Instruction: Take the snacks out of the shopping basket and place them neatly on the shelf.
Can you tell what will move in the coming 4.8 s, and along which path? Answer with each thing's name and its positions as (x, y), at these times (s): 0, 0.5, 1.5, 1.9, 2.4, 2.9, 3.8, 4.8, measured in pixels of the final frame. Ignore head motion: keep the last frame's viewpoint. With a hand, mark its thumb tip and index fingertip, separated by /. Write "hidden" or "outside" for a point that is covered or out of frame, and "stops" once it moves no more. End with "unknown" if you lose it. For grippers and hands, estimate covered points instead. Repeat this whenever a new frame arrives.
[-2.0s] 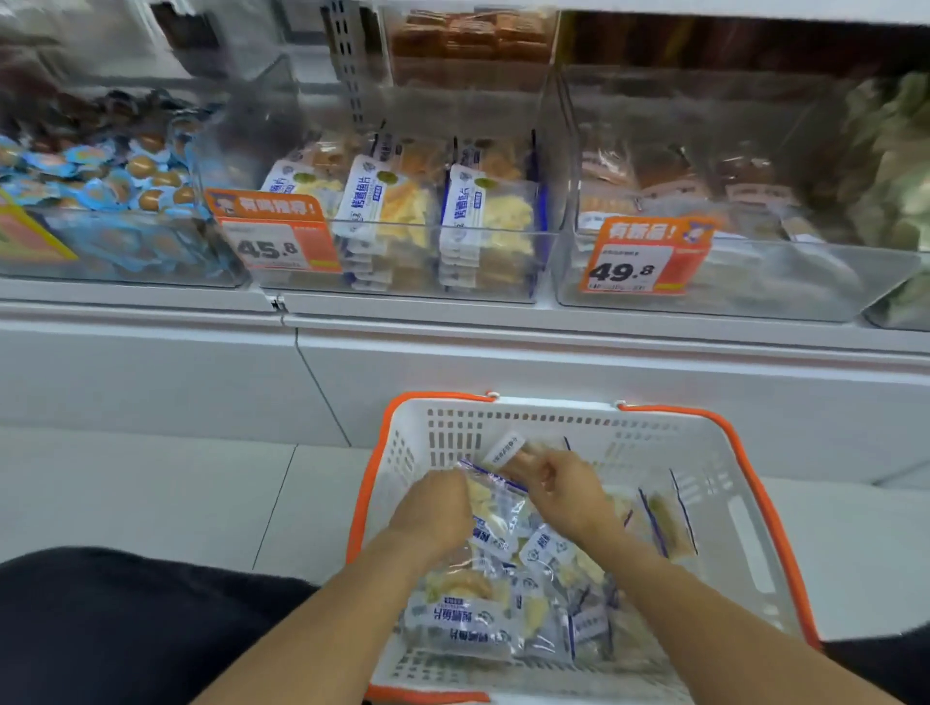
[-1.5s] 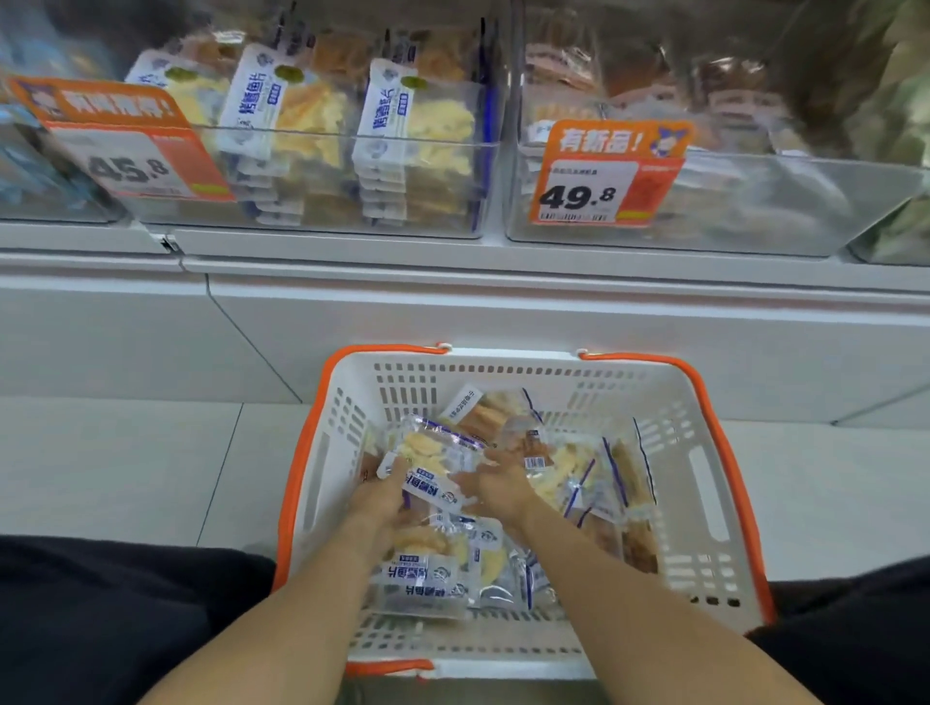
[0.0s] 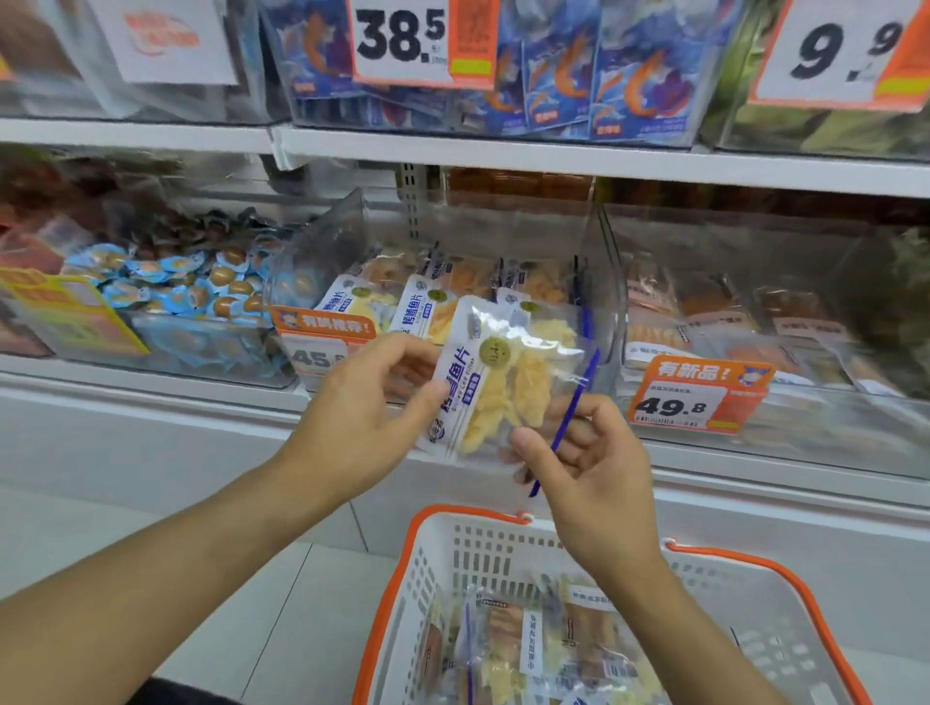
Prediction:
white and blue fish fillet packet: (509, 381) (397, 280) (348, 293) stops
white and blue fish fillet packet: hidden hidden hidden hidden hidden outside outside (563, 449)
left hand: (444, 385)/(447, 366) (334, 348)/(324, 318) (424, 368)/(424, 367) (490, 697)/(482, 671) outside/(486, 704) outside outside (532, 459)/(541, 445)
right hand: (519, 434)/(544, 419) (417, 280)/(422, 284) (508, 425)/(504, 422) outside/(589, 664) outside outside outside (605, 454)/(643, 413)

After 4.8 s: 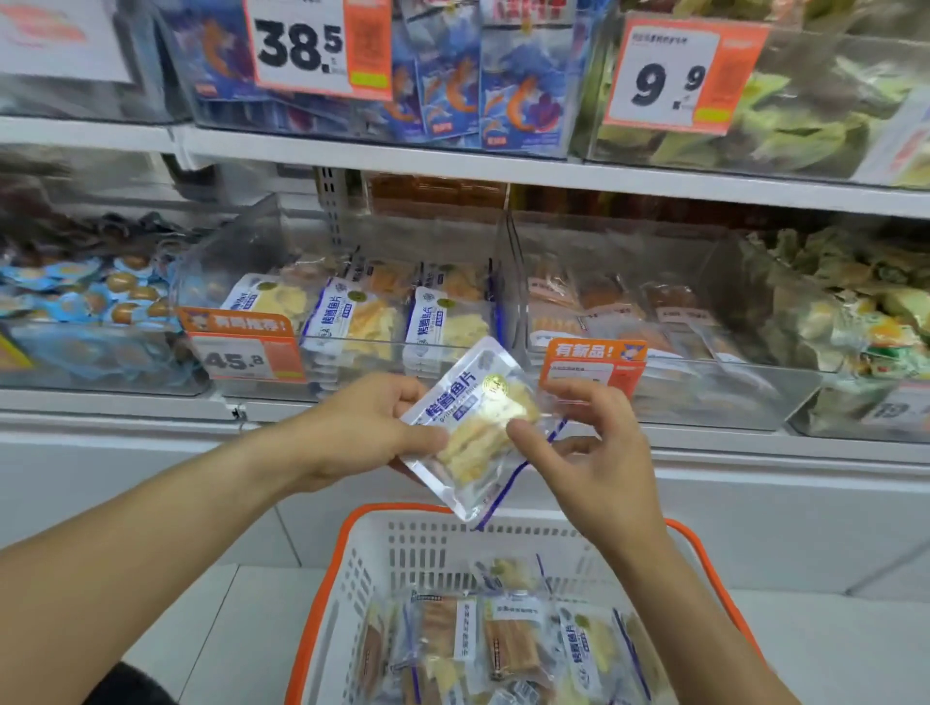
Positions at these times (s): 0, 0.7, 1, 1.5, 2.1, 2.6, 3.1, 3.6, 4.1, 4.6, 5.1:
white and blue fish fillet packet: (480, 430) (400, 279) (382, 277) stops
clear packet of brown squid: (514, 638) (514, 638) hidden hidden hidden (513, 624) (500, 627) (513, 648) (521, 544) (632, 360) (649, 299)
left hand: (448, 438)/(456, 424) (286, 347)/(281, 314) (282, 332)/(279, 324) (279, 334)/(279, 327) (335, 334)/(329, 314) (440, 641)/(450, 621) (495, 643)/(496, 653) (509, 601)/(506, 610) (510, 553)/(517, 540) (611, 378)/(608, 352) (583, 355)/(535, 249)
right hand: (511, 425)/(542, 388) (412, 273)/(435, 263) (363, 298)/(408, 288) (362, 291)/(395, 288) (396, 286)/(386, 279) (524, 615)/(523, 595) (494, 641)/(514, 644) (547, 636)/(533, 630) (544, 533)/(574, 509) (648, 403)/(663, 327) (648, 309)/(658, 278)

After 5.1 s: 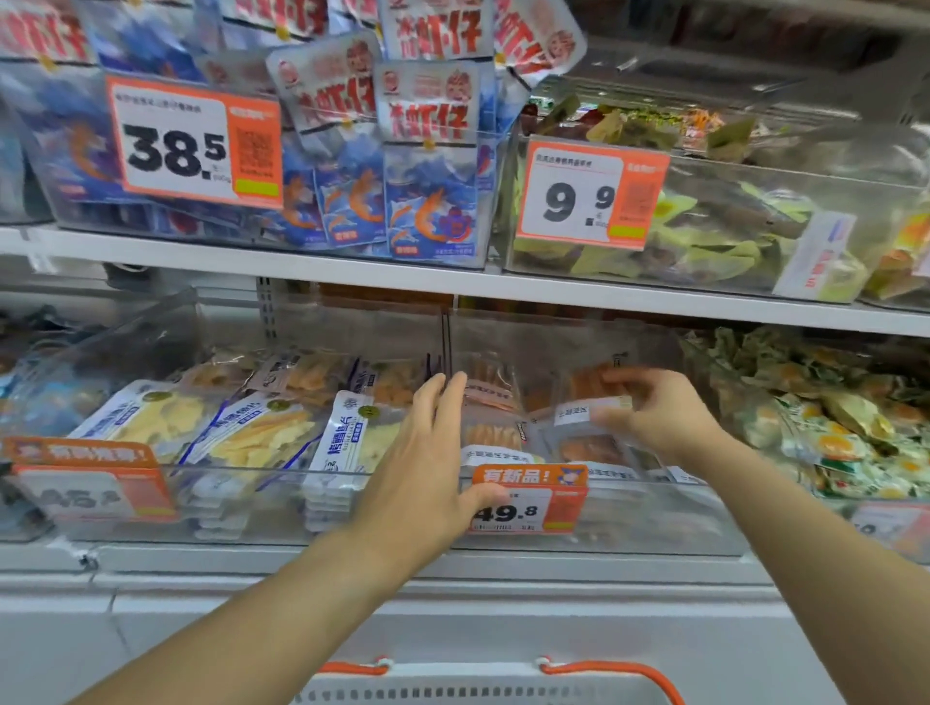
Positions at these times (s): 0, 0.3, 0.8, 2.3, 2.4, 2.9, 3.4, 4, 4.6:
clear packet of brown squid: (593, 403) (556, 398) (547, 390) stops
clear packet of brown squid: hidden hidden hidden outside outside outside (480, 631) (524, 514) (677, 437)
left hand: (516, 480)/(459, 359) (514, 479)/(463, 362) (512, 476)/(454, 363) outside outside outside (461, 596)/(463, 649) (509, 520)/(502, 520) (480, 521)/(463, 429)
right hand: (592, 416)/(600, 382) (564, 425)/(567, 387) (569, 396)/(565, 379) outside outside outside (547, 704)/(540, 656) (552, 621)/(558, 526) (706, 461)/(695, 423)

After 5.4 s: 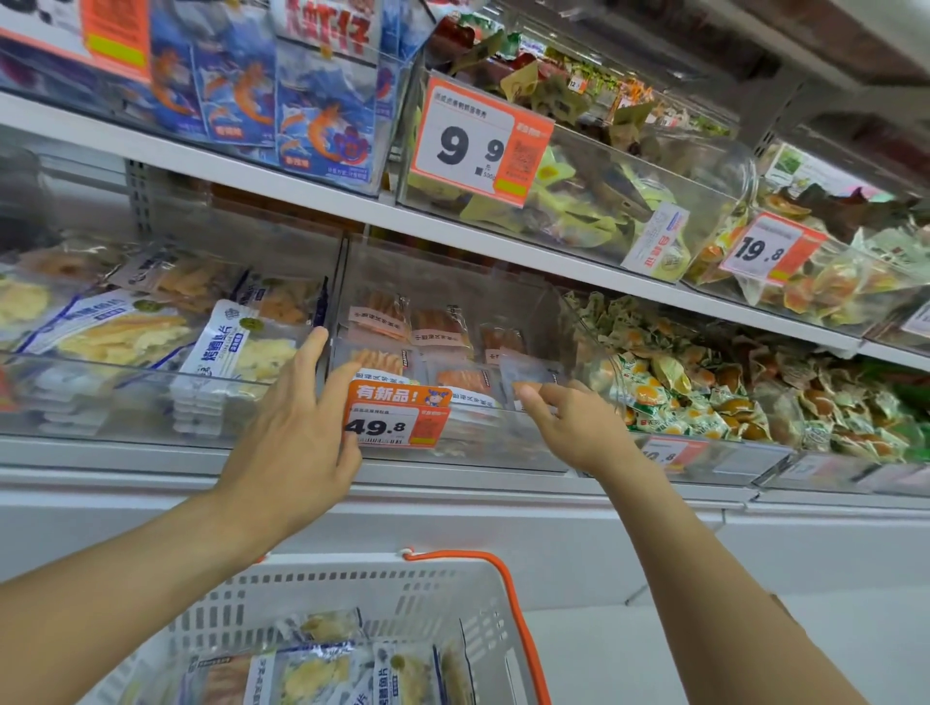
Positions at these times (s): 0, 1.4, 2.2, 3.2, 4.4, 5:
white and blue fish fillet packet: hidden outside outside (124, 354) (61, 244) (62, 250)
left hand: (354, 440)/(353, 369) outside outside (119, 362)/(109, 333) outside (52, 383)/(48, 340)
right hand: (525, 386)/(522, 394) outside (202, 701)/outside (128, 459)/(244, 317) (70, 270)/(85, 259) (137, 425)/(109, 421)

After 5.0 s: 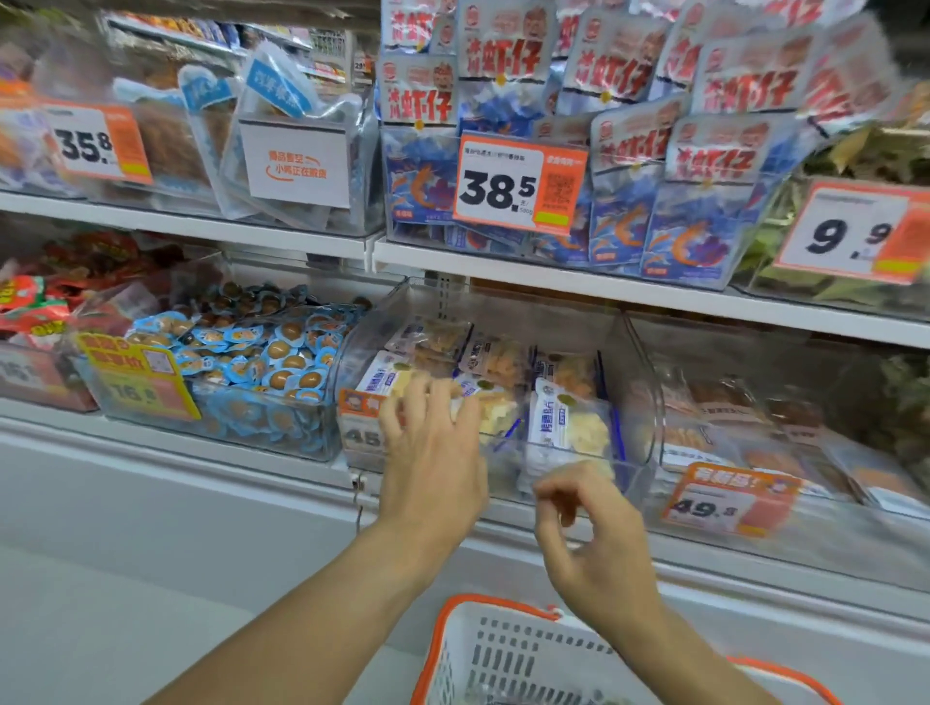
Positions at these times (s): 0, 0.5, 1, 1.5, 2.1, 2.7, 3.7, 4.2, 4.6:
white and blue fish fillet packet: hidden outside outside outside (563, 603) (532, 367) (475, 405) (477, 409) (479, 413)
left hand: (474, 457)/(473, 425) outside outside outside (568, 605)/(570, 598) (435, 446)/(421, 407) (446, 432)/(426, 403) (452, 429)/(422, 403) (454, 427)/(421, 397)
right hand: (542, 499)/(535, 496) outside outside outside (593, 636)/(563, 651) (561, 380)/(568, 377) (458, 426)/(499, 404) (444, 417)/(464, 380) (450, 424)/(450, 390)

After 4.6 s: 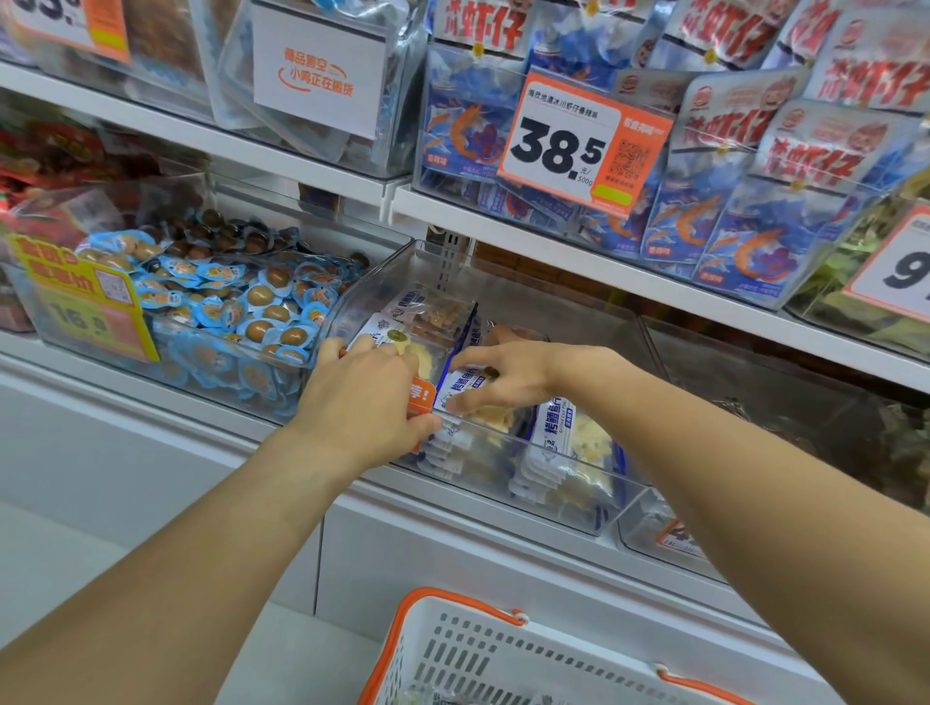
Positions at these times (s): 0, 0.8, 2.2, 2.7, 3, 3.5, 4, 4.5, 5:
white and blue fish fillet packet: hidden hidden outside outside (627, 692) (621, 485) (532, 343) (512, 344) (501, 339)
left hand: (451, 408)/(417, 369) (450, 414)/(418, 376) outside outside (570, 658)/(567, 652) (550, 420)/(554, 417) (444, 426)/(429, 377) stops
right hand: (445, 402)/(446, 365) (475, 397)/(493, 337) outside outside outside (649, 544)/(658, 489) (558, 347)/(556, 355) (505, 358)/(526, 356) (485, 344)/(519, 350)

